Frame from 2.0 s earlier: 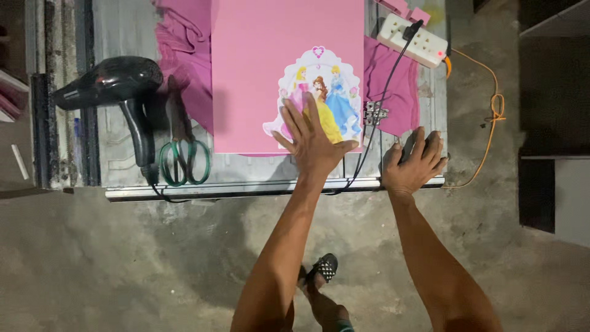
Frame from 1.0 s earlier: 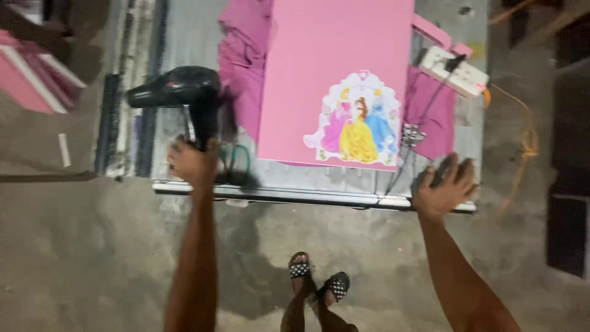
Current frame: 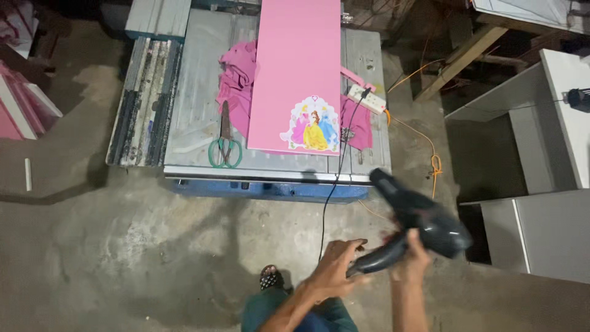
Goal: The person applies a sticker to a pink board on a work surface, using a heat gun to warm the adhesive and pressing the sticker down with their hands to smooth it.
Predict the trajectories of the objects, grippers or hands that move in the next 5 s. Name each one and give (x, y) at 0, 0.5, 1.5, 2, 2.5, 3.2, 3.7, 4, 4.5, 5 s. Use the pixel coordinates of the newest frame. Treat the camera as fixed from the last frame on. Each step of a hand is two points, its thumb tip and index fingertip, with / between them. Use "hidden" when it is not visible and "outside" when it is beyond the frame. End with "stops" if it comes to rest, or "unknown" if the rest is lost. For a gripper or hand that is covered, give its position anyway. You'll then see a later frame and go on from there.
black hair dryer: (419, 221) outside (435, 155) (374, 128) (375, 128) (375, 126) (376, 122) (376, 123) (376, 125) (378, 121)
left hand: (370, 278)/(365, 242) (422, 298)/(417, 280) (275, 182)/(255, 185) (263, 154)/(245, 161) (268, 145)/(248, 152) stops
right hand: (410, 230)/(404, 218) outside (414, 174)/(418, 159) (374, 151)/(375, 151) (385, 152)/(386, 157) (388, 151)/(385, 147) (389, 147)/(382, 140) (390, 149)/(388, 146) (389, 150)/(383, 144) (391, 146)/(387, 142)

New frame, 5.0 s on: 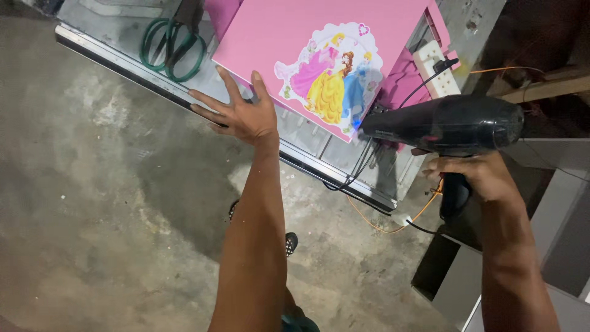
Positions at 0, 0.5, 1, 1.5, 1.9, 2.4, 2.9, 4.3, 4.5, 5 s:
black hair dryer: (449, 128) (456, 124) (460, 118) (487, 109) (489, 110) (484, 116) (455, 117) (467, 102) (469, 98) (475, 82)
left hand: (255, 74)/(219, 69) (255, 73)/(220, 68) (256, 74)/(219, 70) (363, 119)/(341, 71) (356, 127)/(345, 69) (357, 123)/(338, 65) (353, 130)/(336, 68) stops
right hand: (435, 171)/(432, 160) (439, 165)/(437, 148) (440, 161)/(439, 131) (450, 141)/(458, 111) (444, 134)/(448, 134) (440, 138)/(443, 137) (430, 154)/(430, 149) (434, 128)/(437, 125) (435, 129)/(444, 119) (437, 109)/(445, 96)

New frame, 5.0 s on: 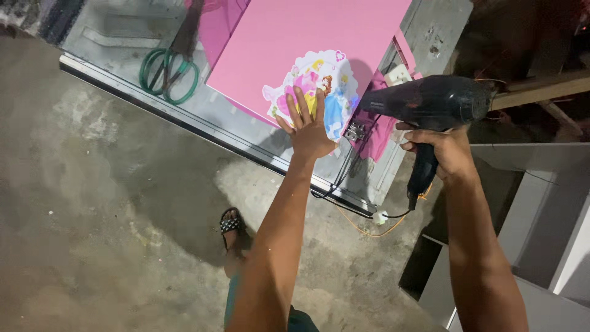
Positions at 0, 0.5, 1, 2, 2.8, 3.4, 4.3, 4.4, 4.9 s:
black hair dryer: (430, 106) (432, 105) (432, 111) (430, 123) (426, 120) (428, 110) (433, 100) stops
left hand: (334, 143)/(318, 88) (265, 111)/(237, 103) (240, 111)/(223, 98) (245, 109)/(219, 95) (254, 105)/(220, 91) stops
right hand: (400, 129)/(408, 117) (402, 137)/(412, 126) (408, 143)/(412, 133) (403, 155)/(406, 154) (411, 154)/(413, 143) (409, 143)/(415, 130) (409, 131)/(416, 122) (408, 132)/(418, 120) (409, 127)/(418, 117)

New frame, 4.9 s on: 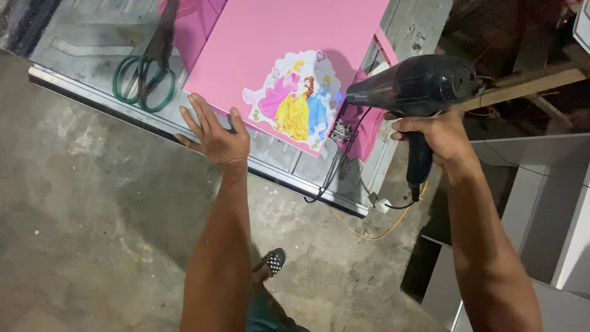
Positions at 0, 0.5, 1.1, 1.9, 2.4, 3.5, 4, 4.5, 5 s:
black hair dryer: (415, 90) (412, 85) (413, 81) (409, 73) (407, 70) (403, 56) (400, 52) (396, 46) (395, 43)
right hand: (391, 124)/(400, 113) (386, 118)/(393, 107) (384, 115)/(393, 98) (376, 104)/(388, 96) (373, 105)/(386, 92) (370, 91)/(381, 82) (368, 89)/(379, 75) (365, 82)/(375, 71) (364, 80)/(374, 68)

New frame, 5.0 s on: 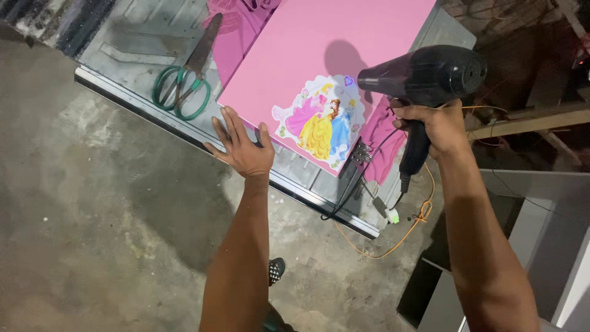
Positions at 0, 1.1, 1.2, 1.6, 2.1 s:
black hair dryer: (424, 79) (412, 74) (412, 73) (408, 73) (402, 73)
right hand: (390, 110)/(401, 100) (380, 108)/(391, 91) (380, 107)/(391, 90) (376, 109)/(388, 91) (370, 109)/(383, 93)

